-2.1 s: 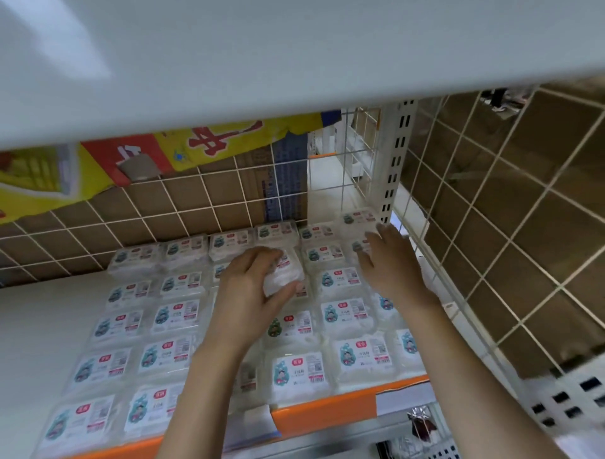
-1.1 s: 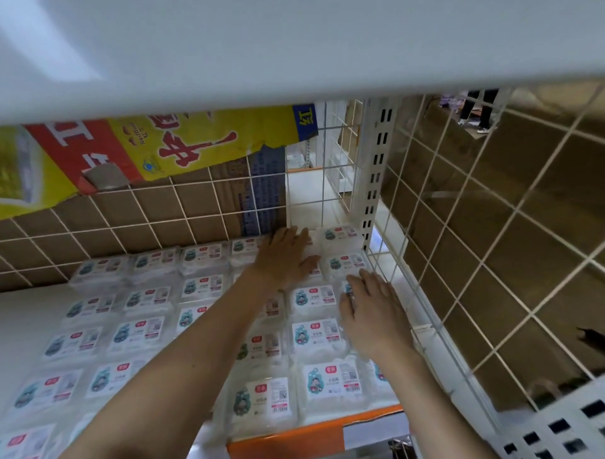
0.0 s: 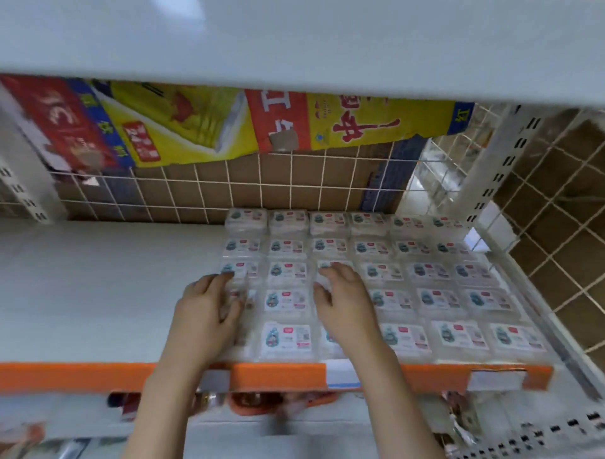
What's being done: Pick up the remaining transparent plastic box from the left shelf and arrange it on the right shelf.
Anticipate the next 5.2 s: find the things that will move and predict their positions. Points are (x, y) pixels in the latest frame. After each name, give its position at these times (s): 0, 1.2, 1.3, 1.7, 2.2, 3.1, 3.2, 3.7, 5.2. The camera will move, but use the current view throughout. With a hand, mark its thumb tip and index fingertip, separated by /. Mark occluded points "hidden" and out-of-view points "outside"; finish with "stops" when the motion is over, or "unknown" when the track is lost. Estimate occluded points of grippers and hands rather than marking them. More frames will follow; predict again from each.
left hand: (249, 296)/(239, 281) (95, 316)/(105, 302) (76, 309)/(81, 297) outside outside outside outside outside outside
right hand: (323, 283)/(326, 271) (181, 294)/(185, 275) (159, 290)/(164, 273) (25, 298)/(46, 276) (39, 303)/(63, 284) outside outside outside outside

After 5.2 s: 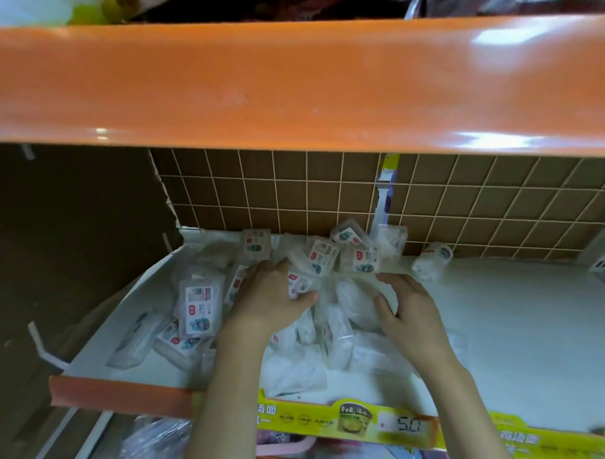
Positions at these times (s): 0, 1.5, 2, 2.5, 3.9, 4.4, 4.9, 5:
transparent plastic box with label: (297, 283) (239, 283) (332, 276) (506, 302) outside outside outside outside
transparent plastic box with label: hidden (312, 236) (460, 278) outside outside outside outside outside
left hand: (320, 291)/(296, 268) (270, 288)/(231, 252) (362, 286)/(322, 242) (559, 310)/(484, 257) outside/(586, 293) outside outside outside
right hand: (376, 296)/(374, 276) (306, 246)/(302, 228) (441, 284)/(455, 258) outside outside outside outside outside

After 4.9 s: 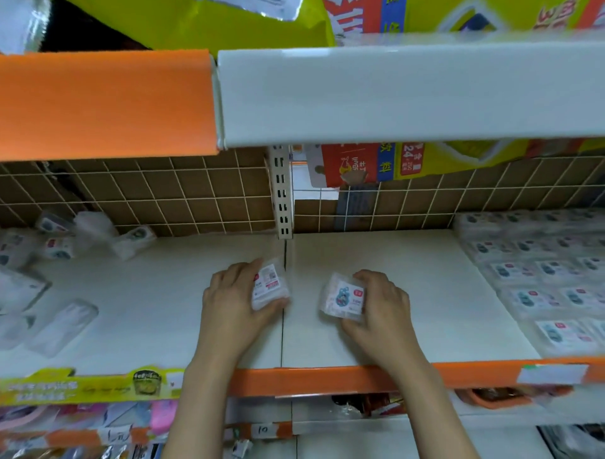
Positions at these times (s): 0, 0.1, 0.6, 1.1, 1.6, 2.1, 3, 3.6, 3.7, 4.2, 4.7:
transparent plastic box with label: (269, 284) (276, 285) (428, 285) (468, 286) (462, 286) (518, 252) (497, 240) stops
transparent plastic box with label: (344, 297) (357, 297) (517, 267) (542, 278) (549, 279) outside (599, 266) (540, 241) (537, 240) (535, 239) (542, 238)
left hand: (283, 299)/(260, 264) (290, 298)/(266, 263) (449, 298)/(403, 261) (501, 303)/(448, 267) (496, 301)/(443, 273) (539, 269)/(503, 240) (515, 259)/(471, 245) (491, 278)/(445, 267) (488, 278)/(444, 268) (480, 278)/(444, 268) (463, 280)/(434, 261)
right hand: (340, 316)/(350, 277) (355, 316)/(362, 274) (520, 284)/(522, 249) (545, 302)/(556, 258) (553, 301)/(563, 258) (602, 298)/outside (600, 281)/outside (549, 252)/(536, 215) (546, 250)/(533, 216) (550, 249)/(533, 225) (518, 261)/(507, 232)

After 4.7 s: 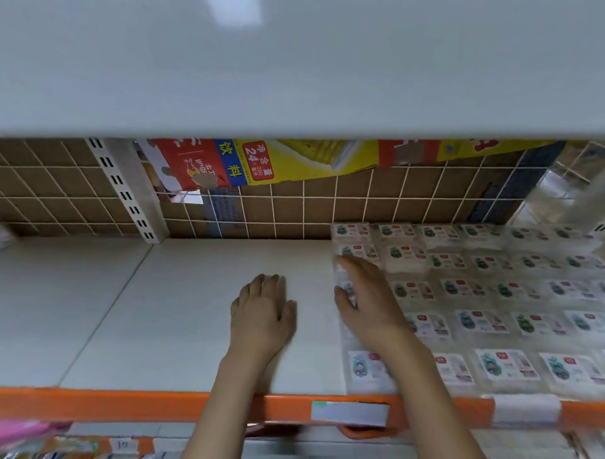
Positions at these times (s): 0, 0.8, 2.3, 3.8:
left hand: (294, 298)/(281, 274) (116, 322)/(127, 313) outside outside
right hand: (340, 281)/(338, 247) (225, 317)/(234, 312) outside/(27, 290) outside

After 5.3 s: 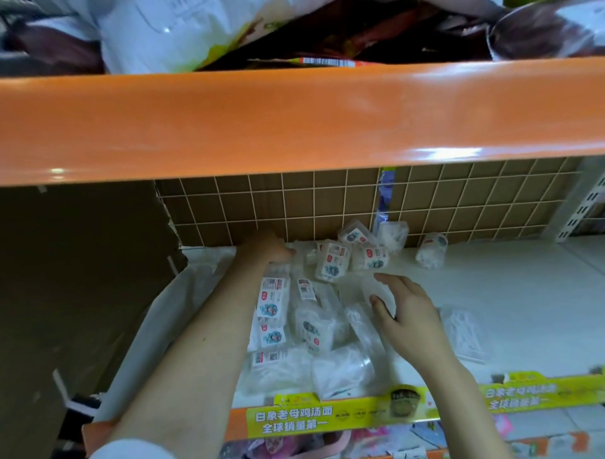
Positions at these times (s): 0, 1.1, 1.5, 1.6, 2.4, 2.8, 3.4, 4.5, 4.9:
transparent plastic box with label: hidden (205, 278) (214, 275) (223, 270) (420, 254) (487, 288) (436, 285) outside outside
transparent plastic box with label: (272, 297) (272, 293) (278, 285) (281, 278) (486, 271) (532, 289) (510, 289) outside outside
left hand: (295, 249)/(274, 238) (223, 278)/(200, 254) (229, 275)/(202, 243) (237, 271)/(210, 236) (427, 271)/(405, 219) (514, 294)/(455, 243) (453, 293)/(414, 254) outside outside
right hand: (375, 297)/(376, 277) (268, 315)/(270, 260) (276, 297)/(282, 266) (279, 288)/(289, 261) (475, 271)/(488, 233) (532, 313)/(546, 268) (514, 310)/(525, 268) outside outside

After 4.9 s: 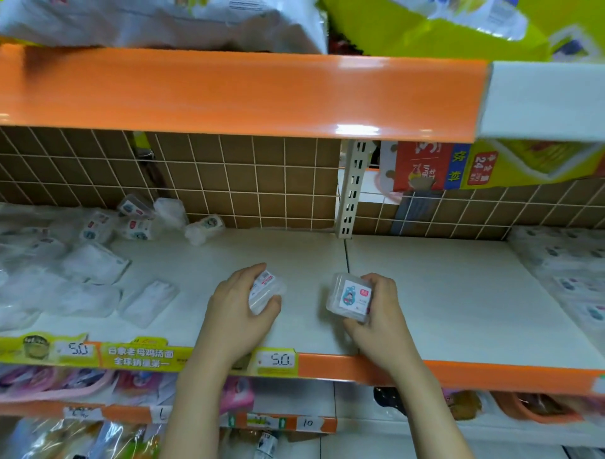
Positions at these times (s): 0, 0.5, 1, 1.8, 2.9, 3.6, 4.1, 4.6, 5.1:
transparent plastic box with label: (266, 290) (422, 295) (429, 285) outside outside outside outside stops
transparent plastic box with label: (351, 297) (488, 301) (507, 282) outside outside outside outside outside outside
left hand: (276, 297)/(264, 263) (442, 305)/(398, 271) (444, 295)/(411, 270) outside/(603, 256) outside outside outside outside outside
right hand: (344, 316)/(356, 279) (491, 318)/(485, 286) (506, 303)/(507, 267) outside outside outside outside outside outside

